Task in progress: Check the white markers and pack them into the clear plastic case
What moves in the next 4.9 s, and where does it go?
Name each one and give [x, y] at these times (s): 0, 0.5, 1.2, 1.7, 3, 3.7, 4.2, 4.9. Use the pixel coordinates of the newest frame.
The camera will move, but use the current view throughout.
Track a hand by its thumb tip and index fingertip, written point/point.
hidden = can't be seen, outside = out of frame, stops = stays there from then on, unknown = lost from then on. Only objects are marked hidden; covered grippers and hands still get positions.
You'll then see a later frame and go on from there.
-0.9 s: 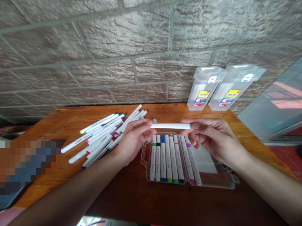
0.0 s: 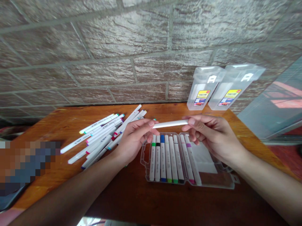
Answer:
white marker with gray end: [171, 124] [171, 123] [172, 123] [173, 123] [172, 124] [172, 131] [177, 141] [178, 145]
left hand: [155, 122]/[159, 125] [155, 123]/[161, 121] [153, 126]/[162, 120] [155, 125]/[162, 119] [158, 125]/[162, 121] [164, 132]/[166, 129] [170, 144]/[171, 141] [170, 148]/[173, 145]
right hand: [188, 120]/[184, 121] [188, 117]/[184, 126] [189, 116]/[186, 125] [189, 117]/[186, 125] [189, 118]/[185, 125] [178, 134]/[179, 133] [174, 145]/[175, 143] [172, 149]/[176, 147]

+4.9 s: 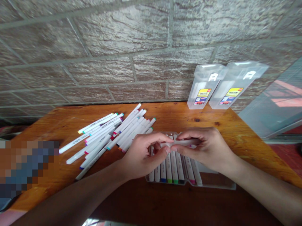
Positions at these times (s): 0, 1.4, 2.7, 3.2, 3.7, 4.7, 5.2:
white marker with gray end: [178, 144] [173, 133] [173, 128] [173, 128] [173, 128] [173, 129] [173, 125]
left hand: [170, 148]/[174, 144] [163, 131]/[165, 130] [155, 123]/[160, 124] stops
right hand: [173, 149]/[176, 146] [178, 135]/[173, 132] [193, 130]/[182, 124] [196, 130]/[183, 123] [193, 128]/[184, 124] [190, 127]/[182, 125] [193, 121]/[183, 119]

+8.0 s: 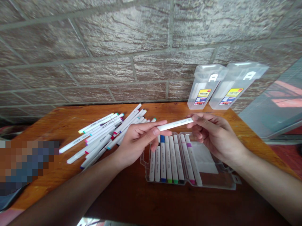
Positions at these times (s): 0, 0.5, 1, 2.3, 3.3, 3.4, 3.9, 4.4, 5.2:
white marker with gray end: [175, 124] [175, 125] [173, 125] [171, 128] [172, 126] [172, 126] [172, 127] [171, 130] [172, 136]
left hand: [159, 128]/[167, 121] [160, 127]/[166, 123] [164, 131]/[165, 122] [165, 136]/[165, 130] [157, 125]/[163, 124] [157, 124]/[163, 124] [164, 131]/[164, 128] [162, 127]/[161, 137] [167, 138]/[166, 136]
right hand: [192, 117]/[190, 119] [192, 116]/[189, 118] [191, 117]/[188, 118] [188, 121]/[188, 126] [189, 120]/[188, 123] [189, 120]/[188, 123] [188, 121]/[186, 123] [188, 123]/[185, 125] [178, 139]/[180, 136]

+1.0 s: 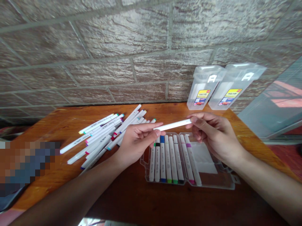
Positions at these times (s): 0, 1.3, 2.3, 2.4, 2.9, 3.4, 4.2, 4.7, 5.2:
white marker with gray end: [173, 126] [171, 128] [171, 127] [171, 127] [171, 128] [171, 130] [172, 136] [176, 145] [175, 141]
left hand: [163, 131]/[165, 122] [165, 136]/[165, 130] [157, 125]/[162, 125] [156, 125]/[163, 125] [163, 131]/[164, 129] [162, 127]/[160, 138] [167, 139]/[166, 137] [170, 147]/[174, 145] [169, 141]/[173, 141]
right hand: [191, 118]/[188, 119] [187, 121]/[187, 126] [188, 121]/[187, 124] [188, 121]/[187, 124] [187, 121]/[185, 123] [187, 123]/[184, 126] [177, 139]/[180, 137] [173, 147]/[178, 147] [173, 146]/[175, 144]

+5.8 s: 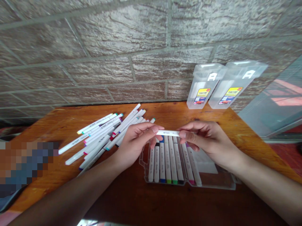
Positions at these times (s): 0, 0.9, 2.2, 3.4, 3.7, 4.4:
white marker with gray end: [171, 133] [169, 129] [173, 136] [168, 127] stops
left hand: [160, 128]/[165, 130] [156, 122]/[159, 125] [165, 135]/[170, 132] [151, 120]/[158, 120] [151, 119]/[157, 121] [150, 119]/[154, 118]
right hand: [179, 134]/[176, 136] [184, 130]/[177, 128] [174, 142]/[175, 140] [189, 129]/[176, 121] [192, 127]/[179, 122] [183, 125]/[181, 134]

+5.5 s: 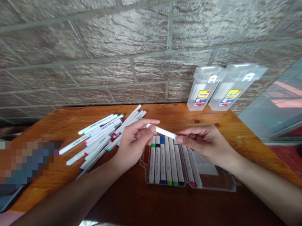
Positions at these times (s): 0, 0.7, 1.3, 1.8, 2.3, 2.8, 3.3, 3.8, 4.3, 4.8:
white marker with gray end: [166, 133] [176, 150] [182, 156] [169, 141] [169, 152] [180, 156] [181, 158] [182, 159] stops
left hand: [159, 126]/[161, 123] [176, 161]/[187, 147] [177, 161]/[187, 153] [169, 136]/[170, 140] [169, 135]/[167, 126] [178, 143]/[181, 151] [180, 145]/[182, 153] stops
right hand: [176, 140]/[174, 139] [179, 145]/[172, 141] [179, 148]/[171, 144] [180, 149]/[171, 144] [178, 151]/[167, 131] [178, 147]/[169, 144] stops

